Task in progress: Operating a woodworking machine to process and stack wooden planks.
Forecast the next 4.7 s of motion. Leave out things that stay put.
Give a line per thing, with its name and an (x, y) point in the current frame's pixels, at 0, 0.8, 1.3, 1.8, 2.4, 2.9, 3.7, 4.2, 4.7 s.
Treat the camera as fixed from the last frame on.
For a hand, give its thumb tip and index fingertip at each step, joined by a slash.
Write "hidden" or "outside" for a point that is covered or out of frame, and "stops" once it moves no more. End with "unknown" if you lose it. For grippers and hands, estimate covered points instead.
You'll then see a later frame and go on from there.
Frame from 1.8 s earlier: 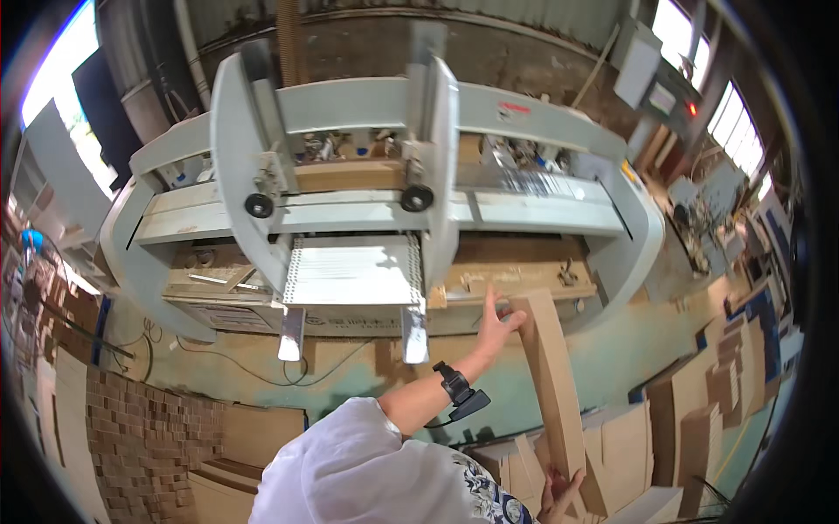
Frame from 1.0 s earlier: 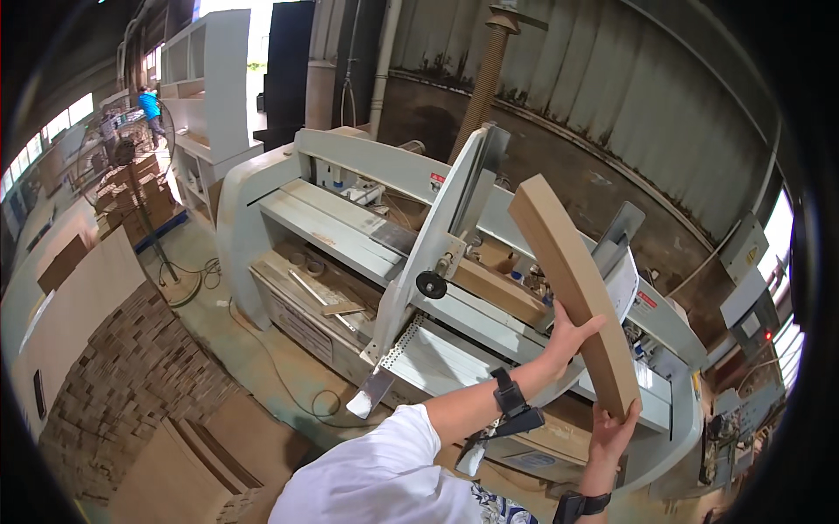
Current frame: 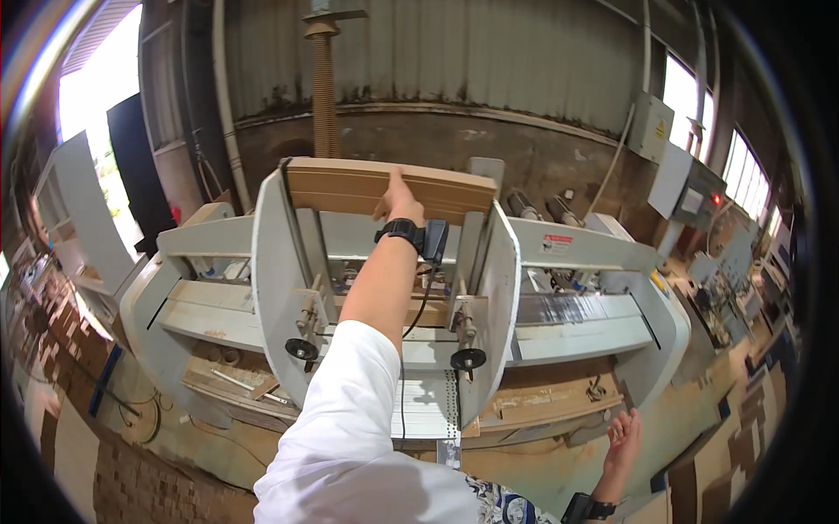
bundle of plain wooden planks: (391, 189) (393, 294) stops
bundle of white-edged notched planks: (414, 426) (414, 426) (414, 426) (414, 426) (414, 426) (414, 426) (394, 418) (393, 421) (390, 425)
left hand: (395, 168)/(388, 210) (400, 279)/(398, 294) outside outside (339, 433)/(336, 425) (315, 389)/(324, 388) (380, 440)/(380, 399) (328, 402)/(325, 395) (384, 444)/(381, 407)
right hand: (638, 419)/(634, 410) (621, 453)/(616, 449) outside outside (475, 455)/(485, 441) (447, 458)/(462, 439) (451, 456)/(471, 436) (447, 457)/(467, 437) (442, 456)/(465, 436)

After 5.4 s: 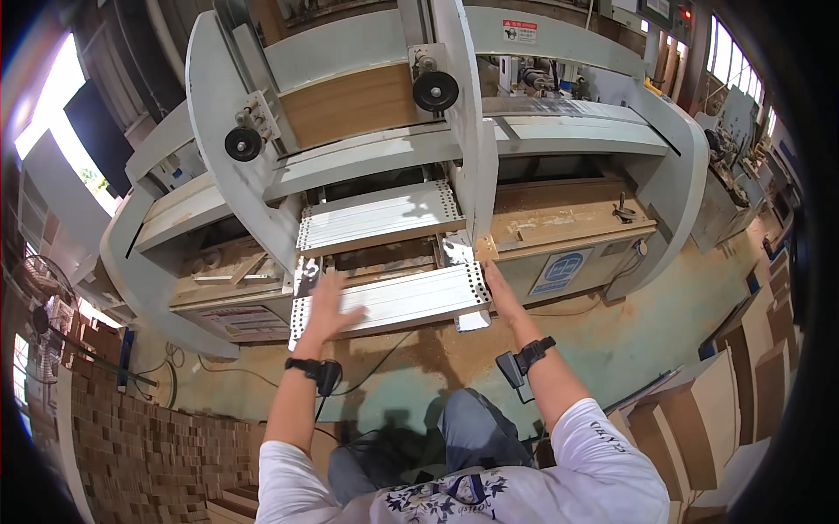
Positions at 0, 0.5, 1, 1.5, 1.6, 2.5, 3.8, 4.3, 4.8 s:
bundle of white-edged notched planks: (391, 300) (392, 303) (386, 299) (395, 364) (403, 375) (481, 278) (278, 464) (267, 510) (268, 506)
left hand: (361, 311)/(341, 276) (295, 301)/(305, 299) (376, 334)/(371, 276) (386, 390)/(410, 354) (399, 389)/(434, 373) (319, 521)/(294, 516) outside stops
right hand: (488, 269)/(485, 261) (485, 269)/(483, 261) (489, 263)/(472, 261) (467, 322)/(461, 304) (458, 364)/(451, 364) (499, 303)/(490, 259) (279, 470)/(280, 459) (258, 509)/(262, 504) (253, 505)/(262, 504)

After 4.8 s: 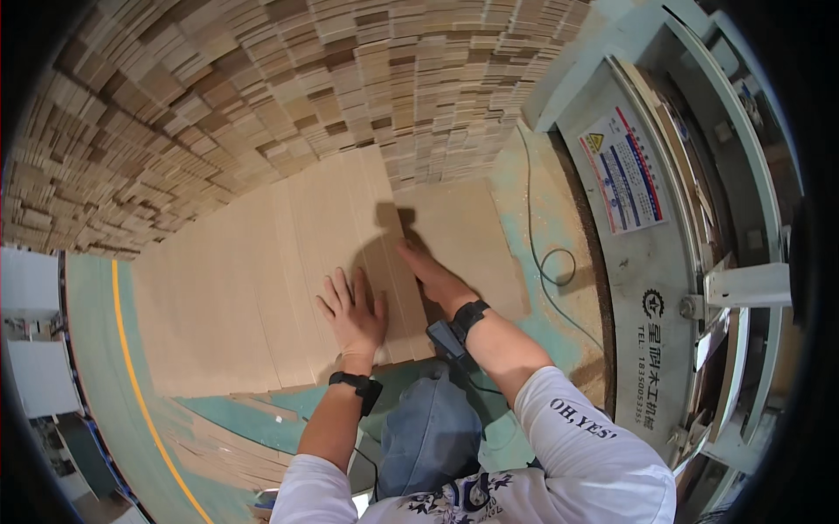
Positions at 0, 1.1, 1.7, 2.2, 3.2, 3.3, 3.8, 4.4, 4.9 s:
bundle of white-edged notched planks: (399, 255) (423, 276) stops
bundle of white-edged notched planks: (727, 356) (727, 356) (727, 356) (713, 359) (702, 366) (692, 378) (631, 448) (692, 414) (678, 422)
left hand: (379, 296)/(358, 270) (354, 278)/(332, 257) (737, 314)/(729, 310) (741, 281)/(732, 271) (694, 385)/(721, 364) (685, 396)/(713, 375) (639, 476)/(652, 489) (636, 466)/(668, 452) (611, 439)/(626, 419)
right hand: (401, 241)/(393, 241) (561, 304)/(539, 288) (671, 442)/(685, 435) (670, 447)/(682, 438) (675, 446)/(689, 439) (672, 453)/(686, 446) (643, 482)/(626, 474) (671, 467)/(694, 452) (669, 466)/(695, 447)

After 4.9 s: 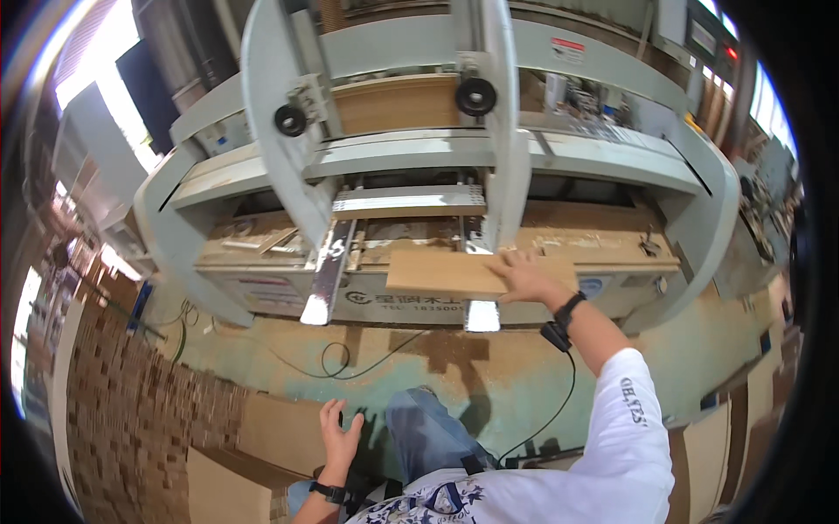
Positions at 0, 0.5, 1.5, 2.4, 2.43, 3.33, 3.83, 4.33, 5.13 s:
bundle of white-edged notched planks: (478, 275) (469, 276) (444, 276) (287, 386) (281, 393) (288, 465) (271, 464) (274, 466) (267, 460)
left hand: (362, 418)/(345, 402) (380, 274)/(365, 266) (406, 275)/(391, 258) (239, 485)/(229, 488) (239, 485)/(228, 487) (239, 490)/(221, 488) stops
right hand: (504, 302)/(492, 261) (487, 307)/(482, 265) (491, 289)/(492, 245) (287, 400)/(289, 382) (281, 401)/(284, 388) (284, 466)/(288, 461) (265, 463)/(270, 458) (273, 467)/(276, 460) (298, 399)/(302, 391)

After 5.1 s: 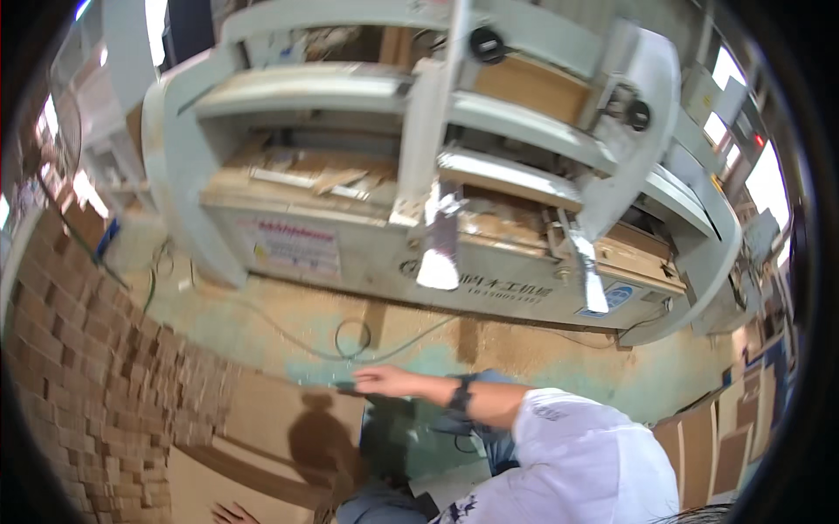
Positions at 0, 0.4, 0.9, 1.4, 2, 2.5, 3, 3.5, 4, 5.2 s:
bundle of plain wooden planks: hidden hidden (691, 457) (691, 457) (691, 457) (691, 457) (691, 457) (691, 457) (689, 457) (701, 372)
thin wooden plank: hidden hidden (662, 454) (662, 454) (654, 472) (695, 469) (741, 452) (740, 439) hidden hidden
left hand: (239, 505)/(214, 504) (261, 441)/(247, 437) (558, 349)/(543, 349) (474, 395)/(478, 397) (472, 374)/(476, 381) (651, 392)/(640, 399) (658, 451)/(670, 449) (685, 406)/(685, 403) (692, 391)/(677, 390) (681, 279)/(672, 311)
right hand: (358, 388)/(353, 377) (585, 359)/(580, 352) (567, 354)/(552, 342) (549, 376)/(537, 367) (626, 445)/(626, 445) (668, 443)/(670, 440) (738, 429)/(738, 437) (710, 498)/(704, 501) (695, 498)/(685, 509) (723, 425)/(709, 427)

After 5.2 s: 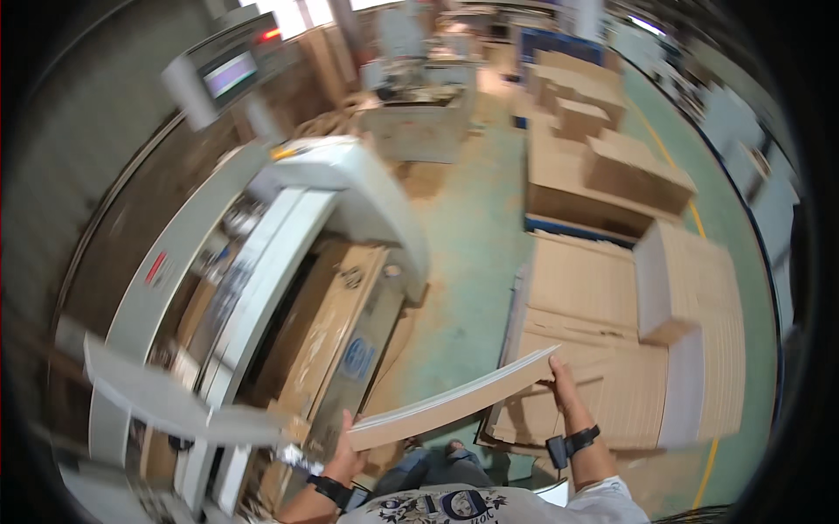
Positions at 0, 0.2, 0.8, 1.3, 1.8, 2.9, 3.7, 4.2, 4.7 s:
bundle of plain wooden planks: (456, 402) (405, 422) (295, 494) (292, 488) (289, 491) (81, 425) (66, 385) (91, 396) (110, 400)
left hand: (341, 409)/(372, 412) (305, 455)/(337, 451) outside outside/(277, 523) (325, 491)/(325, 487) (85, 432)/(98, 401) (61, 399)/(79, 377) (90, 413)/(107, 393) (112, 424)/(128, 404)
right hand: (555, 357)/(546, 354) (497, 360)/(487, 359) (317, 438)/(325, 430) (304, 443)/(315, 436) (291, 487)/(261, 486) (82, 414)/(55, 411) (65, 361)/(48, 358) (87, 384)/(68, 380) (102, 393)/(85, 386)

